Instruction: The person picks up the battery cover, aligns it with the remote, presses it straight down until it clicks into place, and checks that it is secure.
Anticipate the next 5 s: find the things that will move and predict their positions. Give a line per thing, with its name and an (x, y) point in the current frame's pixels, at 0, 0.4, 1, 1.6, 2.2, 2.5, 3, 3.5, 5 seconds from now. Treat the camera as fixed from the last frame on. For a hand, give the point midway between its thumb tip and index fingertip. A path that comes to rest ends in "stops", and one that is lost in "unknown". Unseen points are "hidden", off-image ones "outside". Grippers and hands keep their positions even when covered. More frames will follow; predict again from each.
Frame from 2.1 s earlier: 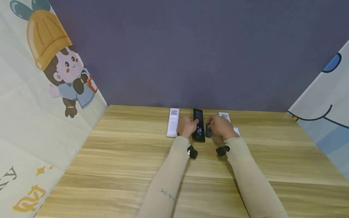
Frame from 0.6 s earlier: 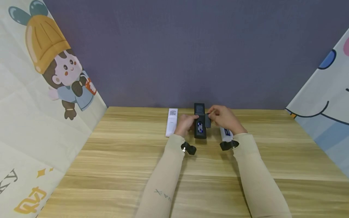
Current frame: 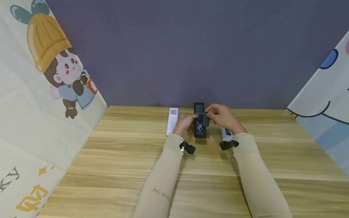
black battery cover: (206, 120) (205, 121) (204, 121) (203, 124) (201, 125) stops
right hand: (208, 113) (208, 113) (206, 114) (205, 117) (204, 119) stops

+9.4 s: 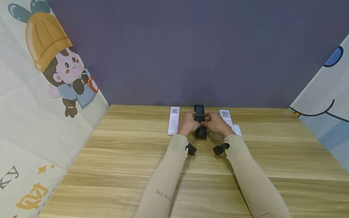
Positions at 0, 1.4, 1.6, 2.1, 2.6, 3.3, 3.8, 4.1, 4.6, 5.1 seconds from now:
black remote control: (200, 121) (196, 126) (196, 126) (194, 129) stops
large white remote control: (227, 122) (227, 122) (227, 122) (227, 122) (227, 122) (227, 122) (227, 122) (227, 122) (227, 122) (225, 130)
left hand: (199, 119) (198, 122) (198, 122) (198, 124) (199, 124) (208, 117) (217, 119) (220, 122) (226, 126) (227, 128)
right hand: (205, 119) (203, 122) (203, 123) (203, 124) (203, 124) (214, 116) (224, 116) (230, 118) (238, 124) (237, 130)

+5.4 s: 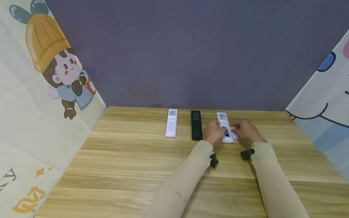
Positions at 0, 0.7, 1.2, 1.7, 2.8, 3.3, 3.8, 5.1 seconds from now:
left hand: (225, 126) (227, 126) (227, 126) (228, 127) (230, 130) (226, 127) stops

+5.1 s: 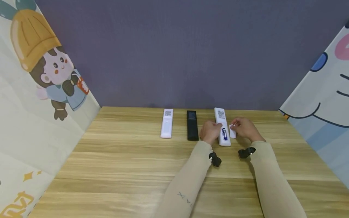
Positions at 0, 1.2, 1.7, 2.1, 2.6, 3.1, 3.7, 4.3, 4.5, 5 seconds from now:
white battery cover: (232, 131) (233, 131) (234, 129) (235, 125) (236, 122) (233, 121) (231, 122) (228, 125) (228, 126) (226, 128)
right hand: (234, 127) (234, 126) (236, 123) (238, 119) (239, 115) (237, 114) (234, 115) (233, 118) (232, 119) (230, 121)

